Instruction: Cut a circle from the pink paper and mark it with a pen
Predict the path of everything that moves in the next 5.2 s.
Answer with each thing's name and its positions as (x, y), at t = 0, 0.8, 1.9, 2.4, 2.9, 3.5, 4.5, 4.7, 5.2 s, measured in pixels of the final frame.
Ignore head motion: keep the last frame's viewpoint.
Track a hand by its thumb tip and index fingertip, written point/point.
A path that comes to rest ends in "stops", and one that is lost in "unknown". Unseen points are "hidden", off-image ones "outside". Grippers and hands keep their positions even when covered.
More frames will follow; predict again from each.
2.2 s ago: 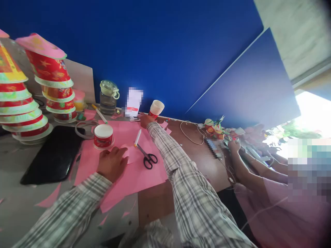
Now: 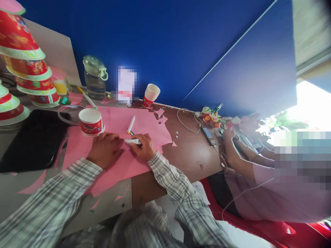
right hand: (130, 143)/(131, 139) (133, 140)/(133, 138) (132, 140)/(133, 137) (131, 141)/(133, 138) (131, 142)/(133, 139) (137, 139)/(137, 138) (139, 138)/(138, 137) (135, 137)/(135, 135) (132, 138)/(133, 136)

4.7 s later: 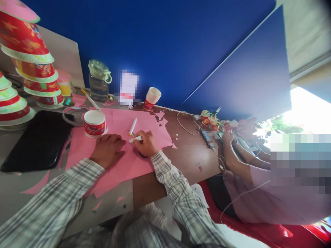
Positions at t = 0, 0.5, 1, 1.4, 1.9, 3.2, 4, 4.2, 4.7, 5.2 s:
white glue pen: (136, 139) (134, 140) (134, 141) (134, 141) (135, 139) (141, 135) (140, 141) (136, 139) (143, 129) (146, 128)
right hand: (137, 138)/(137, 137) (134, 140)/(135, 138) (134, 141)/(135, 140) (135, 140)/(135, 139) (135, 139)/(135, 139) (140, 136)/(139, 136) (141, 138)/(141, 139) (138, 137)/(138, 138) (145, 131)/(144, 125) (146, 132)/(146, 124)

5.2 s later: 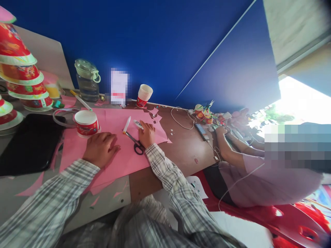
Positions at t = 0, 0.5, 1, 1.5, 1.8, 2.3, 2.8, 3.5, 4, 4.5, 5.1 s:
pink paper circle: (119, 142) (119, 142) (121, 143) (123, 136) (124, 138) (122, 138) (119, 137) (122, 137) (122, 146) (128, 148) (126, 140)
left hand: (119, 147)/(116, 136) (116, 150)/(109, 140) (114, 148)/(113, 138) (116, 141)/(113, 129) (118, 140)/(115, 139) (120, 144)/(119, 140) (119, 142)/(117, 145) (118, 143)/(120, 142) (106, 147)/(118, 139) (116, 140)/(117, 143) (115, 140)/(113, 144)
right hand: (140, 129)/(140, 121) (136, 130)/(135, 126) (131, 137)/(129, 131) (131, 139)/(131, 138) (131, 137)/(132, 137) (127, 140)/(127, 139) (124, 142)/(128, 144) (125, 142)/(125, 143) (128, 138)/(125, 132) (130, 143)/(126, 131) (127, 143)/(125, 132)

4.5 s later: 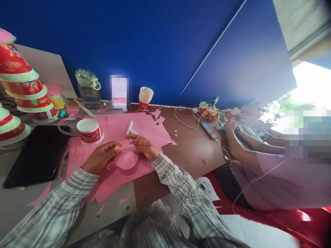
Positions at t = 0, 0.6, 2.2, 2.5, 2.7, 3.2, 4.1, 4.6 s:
white glue pen: (134, 132) (134, 132) (134, 132) (134, 132) (134, 132) (134, 132) (134, 133) (128, 139)
pink paper circle: (126, 157) (125, 148) (113, 148) (111, 143) (114, 145) stops
left hand: (118, 146)/(120, 149) (117, 147)/(115, 150) (113, 150)/(115, 135) (107, 147)/(113, 139) (113, 148)/(116, 140) (109, 140)/(116, 134) (104, 137)/(116, 137) (99, 136)/(114, 136)
right hand: (132, 149)/(127, 136) (129, 149)/(127, 137) (122, 140)/(121, 134) unknown

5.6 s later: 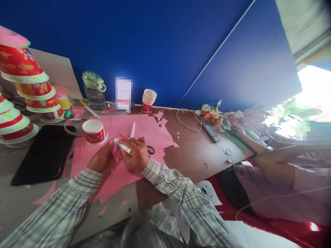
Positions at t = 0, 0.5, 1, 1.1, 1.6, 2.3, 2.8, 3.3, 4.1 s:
white glue pen: (123, 146) (126, 142) (129, 140) (127, 143) (127, 144) (122, 151) (126, 145) (123, 148) (125, 151)
pink paper circle: hidden hidden (120, 142) (120, 143) (120, 142) (115, 148) (118, 143) stops
right hand: (121, 148)/(118, 141) (124, 144)/(123, 137) (127, 142)/(126, 135) (124, 146)/(122, 138) (124, 146)/(124, 139) (121, 153)/(118, 145) (124, 148)/(123, 140) (124, 150)/(120, 142) (124, 151)/(120, 144)

